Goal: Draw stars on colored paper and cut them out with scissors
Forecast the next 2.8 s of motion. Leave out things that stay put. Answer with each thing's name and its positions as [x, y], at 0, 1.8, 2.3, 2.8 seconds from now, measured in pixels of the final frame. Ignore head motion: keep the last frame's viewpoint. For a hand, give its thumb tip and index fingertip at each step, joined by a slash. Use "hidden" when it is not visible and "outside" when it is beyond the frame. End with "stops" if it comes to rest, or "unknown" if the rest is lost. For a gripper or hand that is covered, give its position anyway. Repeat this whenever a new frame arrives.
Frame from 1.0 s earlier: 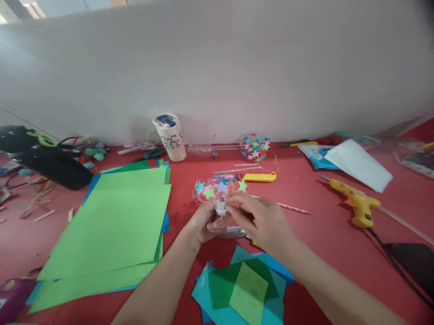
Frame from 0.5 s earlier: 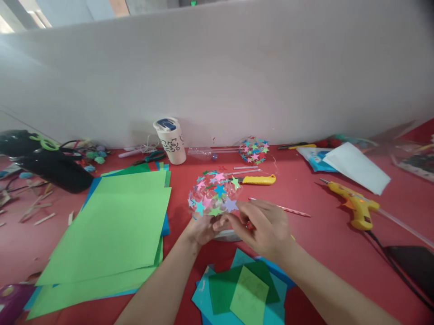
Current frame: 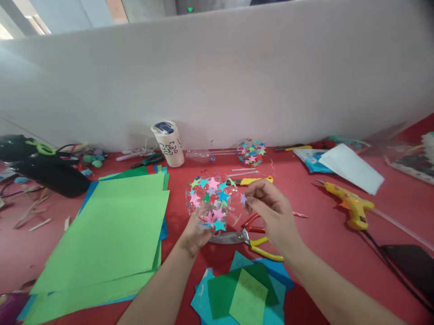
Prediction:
clear plastic ornament with paper stars: [213, 203] [217, 203] [220, 201] [224, 200]
left hand: [215, 209]/[215, 203] [215, 205]/[211, 202] [212, 199]/[213, 193] unknown
right hand: [248, 197]/[248, 196] [232, 201]/[233, 196] [220, 219]/[218, 187] [217, 219]/[216, 194]

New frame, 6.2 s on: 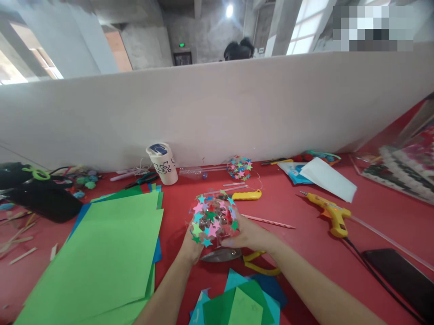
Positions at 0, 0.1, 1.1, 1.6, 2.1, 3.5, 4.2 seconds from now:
clear plastic ornament with paper stars: [214, 220] [212, 218] [212, 206] [215, 189] [216, 177] [201, 212] [202, 213]
left hand: [212, 229]/[207, 211] [210, 227]/[205, 211] [211, 218]/[201, 201] [210, 218]/[201, 200] [210, 215]/[202, 201] [199, 209]/[201, 212] [198, 210]/[202, 211]
right hand: [221, 244]/[211, 209] [221, 235]/[213, 208] [214, 198]/[213, 192] unknown

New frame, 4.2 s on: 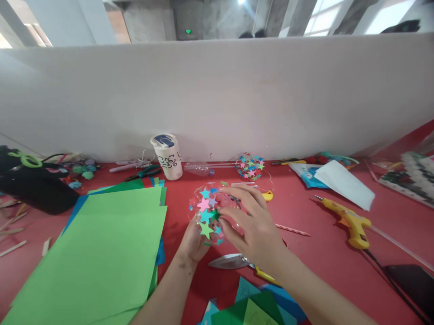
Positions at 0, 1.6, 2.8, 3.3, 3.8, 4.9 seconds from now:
clear plastic ornament with paper stars: [212, 215] [213, 207] [233, 173] [227, 169] [227, 171] [229, 179]
left hand: [207, 210]/[211, 212] [195, 208]/[201, 207] unknown
right hand: [226, 218]/[218, 216] [241, 193]/[237, 195] [241, 171]/[238, 168] [235, 168]/[235, 164] [233, 170]/[233, 165] [274, 249]/[272, 238]

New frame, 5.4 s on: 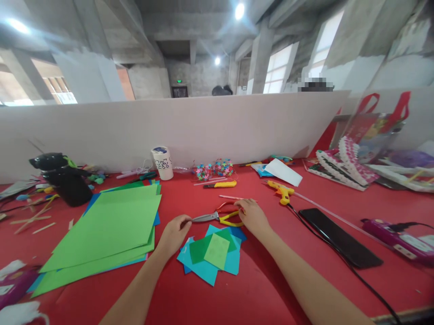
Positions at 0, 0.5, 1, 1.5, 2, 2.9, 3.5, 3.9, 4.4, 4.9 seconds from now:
scissors with yellow and red handles: [218, 216] [219, 219] [226, 206] [221, 214] [214, 227] [214, 218] [218, 196] [225, 211] [223, 211] [233, 214]
small light green paper with drawn stars: [217, 251] [217, 251] [217, 251] [217, 253] [211, 246] [210, 241] [211, 224] [213, 232] stops
left hand: [189, 223]/[193, 224] [193, 227]/[197, 227] [197, 239]/[200, 224] [214, 258]/[215, 240] [214, 254]/[216, 236] [209, 236]/[207, 221] [214, 222]/[212, 220] [214, 231]/[212, 231] [212, 228]/[210, 230] [215, 229]/[213, 232]
right hand: [234, 209]/[233, 204] [239, 221]/[227, 214] [241, 219]/[238, 212] [228, 223]/[228, 218] [218, 244]/[223, 236] [216, 232]/[218, 225] [215, 214]/[221, 207] [219, 229]/[228, 223] [221, 228]/[224, 221] [226, 223]/[234, 233]

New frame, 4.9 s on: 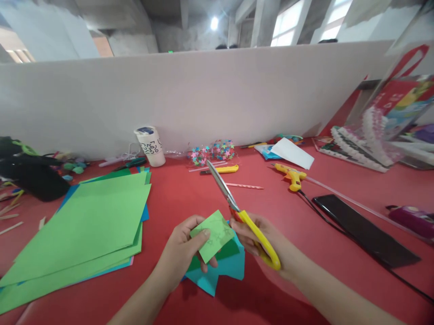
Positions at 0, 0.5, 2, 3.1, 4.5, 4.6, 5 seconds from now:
scissors with yellow and red handles: [238, 209] [250, 229] [245, 223] [240, 223] [260, 203] [258, 204] [251, 210]
small light green paper with drawn stars: [212, 236] [225, 256] [224, 254] [216, 234] [215, 217] [221, 223] [227, 238]
pile of blue and dark green paper pieces: [218, 265] [218, 265] [218, 265] [219, 267] [200, 212] stops
left hand: [214, 229]/[212, 231] [226, 245]/[225, 244] [226, 245]/[224, 248] [218, 236]/[216, 243] [219, 216]/[217, 218] [224, 222]/[221, 225] [235, 240]/[234, 243]
right hand: [228, 221]/[239, 233] [239, 247]/[254, 263] [238, 240]/[244, 237] [230, 239]/[240, 234] [247, 220]/[256, 220] [243, 222]/[253, 220] [239, 236]/[253, 228]

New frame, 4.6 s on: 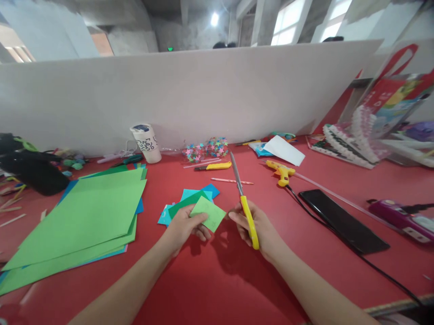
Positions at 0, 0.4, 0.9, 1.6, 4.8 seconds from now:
scissors with yellow and red handles: [243, 197] [235, 202] [253, 244] [251, 243] hidden
small light green paper with drawn stars: [208, 214] [212, 227] [190, 216] [196, 211] [190, 220]
left hand: [211, 213]/[209, 216] [219, 228]/[219, 231] [199, 216]/[198, 222] [205, 213]/[204, 217] [204, 219]/[202, 232]
right hand: [228, 213]/[239, 212] [222, 225]/[237, 218] [245, 267]/[252, 266] [243, 262]/[250, 271] unknown

